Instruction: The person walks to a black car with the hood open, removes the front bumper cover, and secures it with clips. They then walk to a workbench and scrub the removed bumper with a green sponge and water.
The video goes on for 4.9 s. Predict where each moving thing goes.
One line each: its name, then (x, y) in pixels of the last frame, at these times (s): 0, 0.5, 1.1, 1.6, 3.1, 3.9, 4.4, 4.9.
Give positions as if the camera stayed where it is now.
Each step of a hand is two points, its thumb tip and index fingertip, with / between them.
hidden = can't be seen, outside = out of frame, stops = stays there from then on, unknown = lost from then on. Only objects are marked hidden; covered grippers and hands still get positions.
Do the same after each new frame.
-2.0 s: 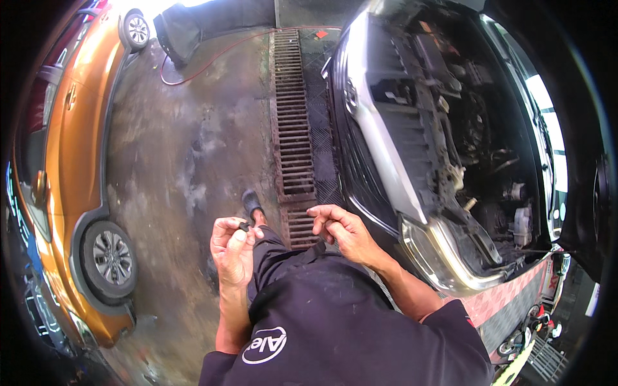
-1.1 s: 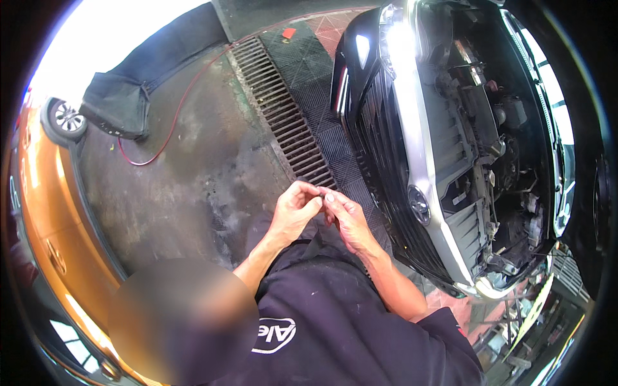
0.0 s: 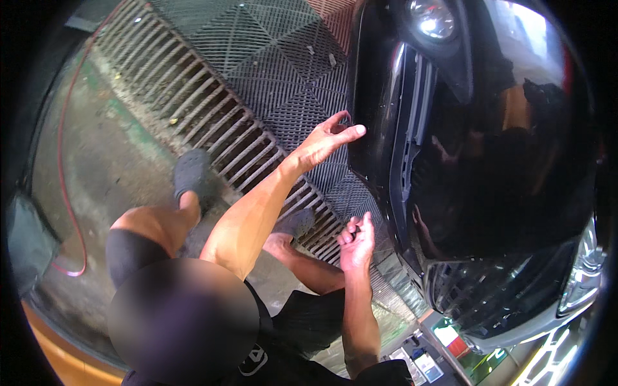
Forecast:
left hand: (364, 129)/(342, 115) (368, 135)/(352, 110) (374, 133)/(350, 118) (373, 132)/(349, 116) (310, 110)/(321, 111) (359, 113)/(364, 118) (368, 139)/(370, 135) (372, 127)/(374, 128)
right hand: (371, 216)/(356, 221) (404, 226)/(383, 219) (436, 259)/(408, 216) (435, 262)/(408, 211) (291, 136)/(310, 115) (411, 157)/(431, 166) (421, 148)/(434, 165) (423, 148)/(435, 161)

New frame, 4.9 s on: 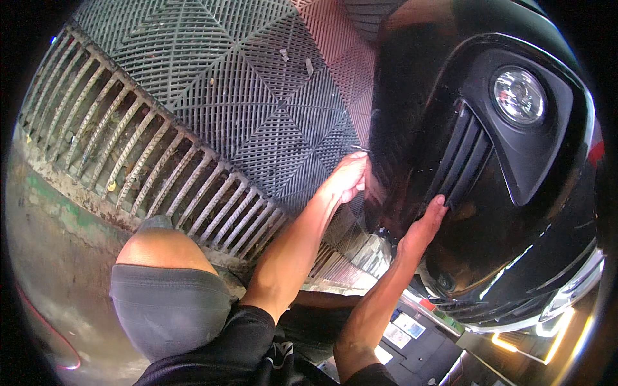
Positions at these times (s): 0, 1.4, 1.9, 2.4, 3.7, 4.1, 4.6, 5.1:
left hand: (371, 155)/(377, 160) (348, 169)/(355, 167) (365, 164)/(371, 163) (357, 164)/(360, 163) (308, 132)/(313, 123) (304, 135)/(311, 128) (297, 247)/(299, 238) outside
right hand: (443, 198)/(441, 195) (434, 183)/(431, 180) (430, 193)/(425, 186) (429, 191)/(420, 181) (422, 113)/(454, 97) (414, 121)/(458, 103) (423, 172)/(431, 141) outside

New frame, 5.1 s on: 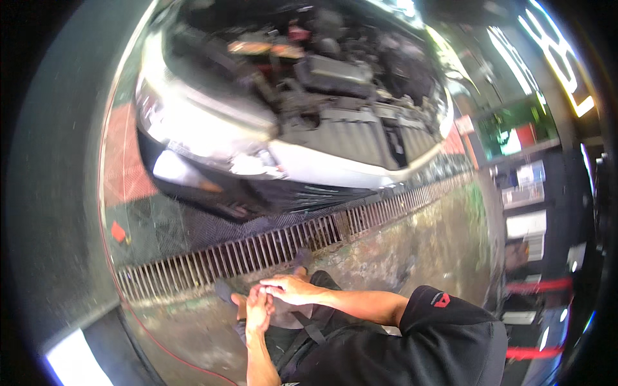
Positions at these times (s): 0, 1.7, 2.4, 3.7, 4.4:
small black plastic clip: hidden (369, 160) (362, 140) (351, 153) hidden
left hand: (262, 288)/(266, 287) (373, 166)/(371, 153) (363, 149)/(355, 137) (354, 158)/(345, 150) (312, 146)/(315, 132)
right hand: (269, 291)/(261, 281) (376, 154)/(364, 157) (368, 133)/(364, 142) (356, 149)/(351, 156) (379, 138)/(379, 156)

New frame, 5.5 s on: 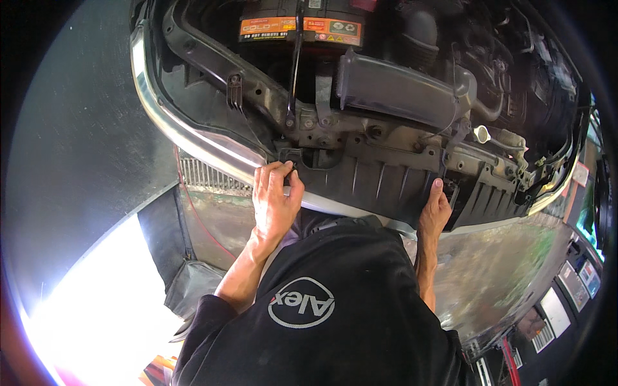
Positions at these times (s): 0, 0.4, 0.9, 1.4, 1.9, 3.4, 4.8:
left hand: (293, 174)/(290, 165) (290, 174)/(291, 162) (287, 171)/(287, 160) (289, 173)/(286, 169) (288, 170)/(285, 164) (385, 235)/(384, 217) (497, 265)/(497, 259)
right hand: (439, 180)/(430, 205) (437, 180)/(428, 206) (436, 181)/(424, 205) (434, 181)/(423, 205) (433, 181)/(424, 207) (424, 239)/(425, 228) (499, 263)/(497, 256)

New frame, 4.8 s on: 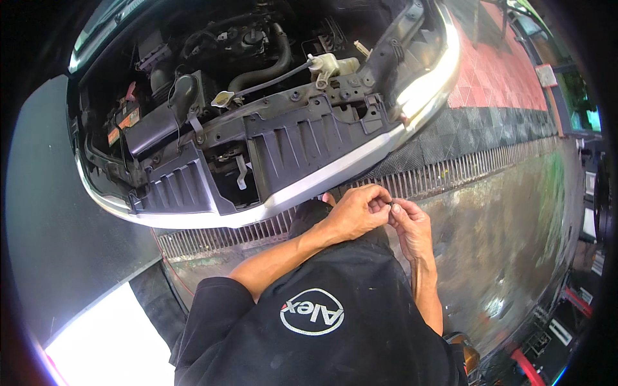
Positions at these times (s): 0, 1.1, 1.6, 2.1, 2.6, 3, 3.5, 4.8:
small black plastic clip: (390, 204) (377, 164) (354, 126) (363, 133) (368, 131) (365, 118) (367, 117) hidden
left hand: (387, 209)/(387, 202) (373, 170)/(369, 161) (353, 132)/(348, 122) (362, 139)/(359, 128) (366, 138)/(362, 126) (364, 125)/(362, 113) (366, 122)/(364, 112) (361, 113)/(349, 104)
right hand: (397, 207)/(392, 200) (390, 159)/(377, 161) (364, 158)/(352, 167) (371, 141)/(365, 152) (371, 139)/(367, 150) (373, 134)/(369, 144) (374, 128)/(370, 136) (372, 126)/(373, 128)

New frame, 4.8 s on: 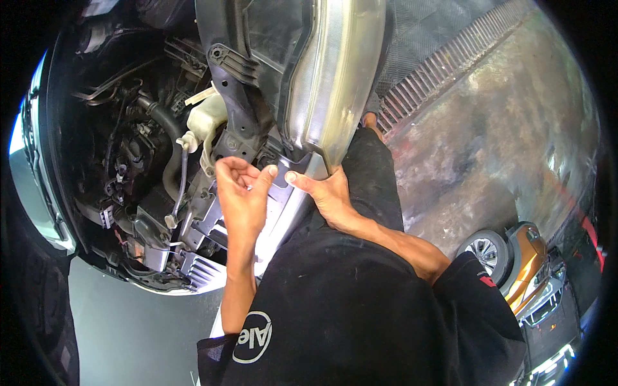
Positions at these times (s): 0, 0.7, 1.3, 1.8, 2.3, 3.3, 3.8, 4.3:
left hand: (270, 165)/(250, 165) (319, 199)/(282, 185) (371, 233)/(350, 228) (406, 269)/(407, 263) (428, 278)/(431, 272) (388, 315)/(393, 312) (361, 329)/(362, 326) (380, 316)/(382, 312)
right hand: (290, 175)/(302, 150) (339, 192)/(347, 174) (425, 207)/(429, 186) (406, 225)/(408, 206) (384, 285)/(381, 261) (365, 312)/(366, 300) (373, 321)/(375, 311) (375, 304)/(375, 300)

